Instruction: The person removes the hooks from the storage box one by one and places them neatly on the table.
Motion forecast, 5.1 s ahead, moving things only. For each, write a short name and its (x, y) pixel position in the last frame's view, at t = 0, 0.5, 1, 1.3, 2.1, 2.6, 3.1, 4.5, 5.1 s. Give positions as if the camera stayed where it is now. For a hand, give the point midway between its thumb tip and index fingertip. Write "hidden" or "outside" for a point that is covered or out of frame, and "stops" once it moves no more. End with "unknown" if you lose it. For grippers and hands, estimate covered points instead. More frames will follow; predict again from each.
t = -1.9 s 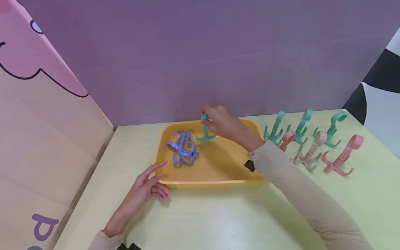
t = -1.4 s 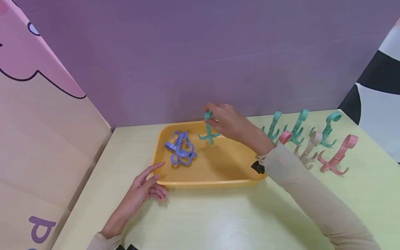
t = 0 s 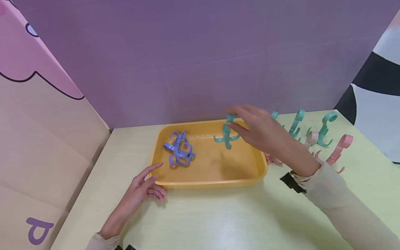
teal plastic hook: (227, 133) (239, 135) (257, 143) (269, 149) (287, 167) (285, 173) (283, 171) stops
right hand: (233, 122) (247, 125) (267, 132) (281, 139) (292, 155) (291, 161) (292, 159) (248, 147) (205, 149)

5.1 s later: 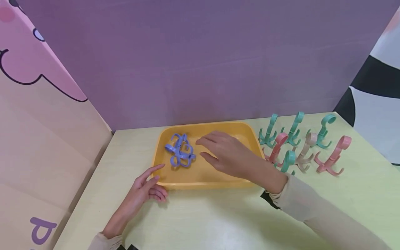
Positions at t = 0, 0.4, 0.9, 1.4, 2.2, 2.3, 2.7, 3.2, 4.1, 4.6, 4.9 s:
blue plastic hook: (179, 148) (179, 148) (179, 148) (178, 143) (174, 143) (178, 142) (190, 138) (205, 140) (225, 156) stops
right hand: (206, 149) (186, 156) (179, 162) (179, 161) (181, 145) (184, 143) (195, 137) (209, 133) (227, 145) (230, 145) (232, 144)

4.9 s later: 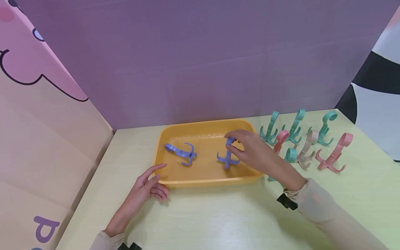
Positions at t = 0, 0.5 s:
blue plastic hook: (228, 155) (240, 142)
right hand: (233, 142) (248, 134)

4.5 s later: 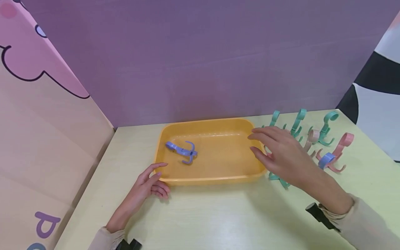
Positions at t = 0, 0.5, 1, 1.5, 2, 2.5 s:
right hand: (253, 144) (223, 138) (203, 130) (194, 125) (180, 130) (176, 141)

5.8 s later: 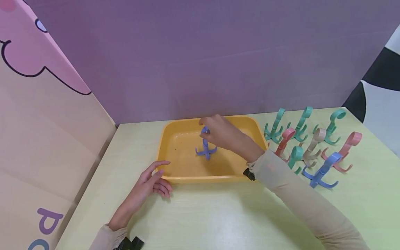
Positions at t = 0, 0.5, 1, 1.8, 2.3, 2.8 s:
blue plastic hook: (206, 145) (205, 143) (207, 141) (219, 137) (231, 138) (255, 137)
right hand: (208, 132) (209, 130) (211, 128) (223, 123) (238, 122) (262, 121)

